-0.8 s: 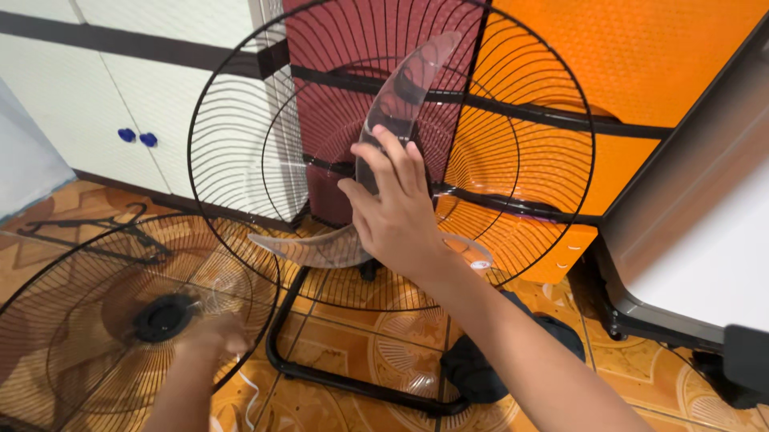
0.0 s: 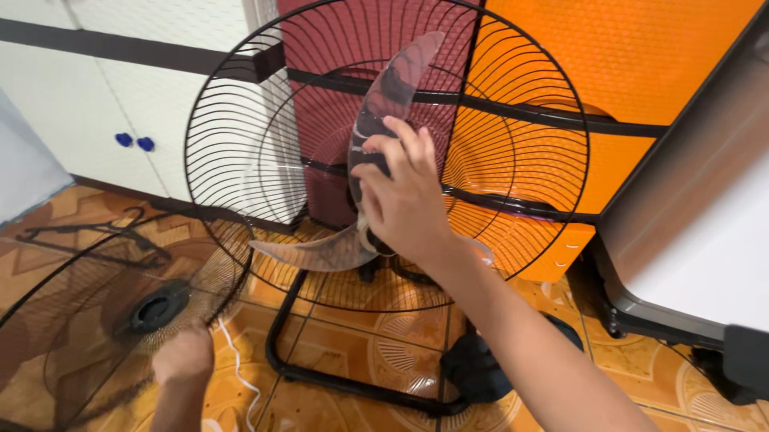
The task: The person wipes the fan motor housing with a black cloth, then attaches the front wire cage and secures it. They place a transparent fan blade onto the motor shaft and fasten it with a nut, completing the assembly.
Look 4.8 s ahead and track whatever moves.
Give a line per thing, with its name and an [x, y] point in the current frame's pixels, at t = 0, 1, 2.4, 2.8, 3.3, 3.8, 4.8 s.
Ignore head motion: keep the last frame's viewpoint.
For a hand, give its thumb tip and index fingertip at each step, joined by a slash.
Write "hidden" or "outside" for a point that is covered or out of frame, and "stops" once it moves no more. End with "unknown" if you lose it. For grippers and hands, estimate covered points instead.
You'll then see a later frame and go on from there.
black wire front fan cage: [157, 311] [130, 310] [161, 317] stops
black cloth: [487, 364] [487, 364] [403, 236] [376, 260] [424, 246] [424, 207] [428, 207]
transparent fan blade: [373, 218] [371, 213] [392, 202] [386, 204] stops
left hand: [196, 325]/[193, 345] [206, 272]/[194, 277] [376, 156]/[382, 135] [367, 168]/[382, 129] [379, 166]/[389, 129] [371, 163]/[390, 132] [361, 165]/[378, 139]
right hand: [364, 188]/[359, 177] [375, 183]/[370, 175] [484, 117]/[496, 90] [394, 197]/[400, 172] [416, 162]/[401, 130] [453, 126]/[459, 81] [448, 108]/[440, 93]

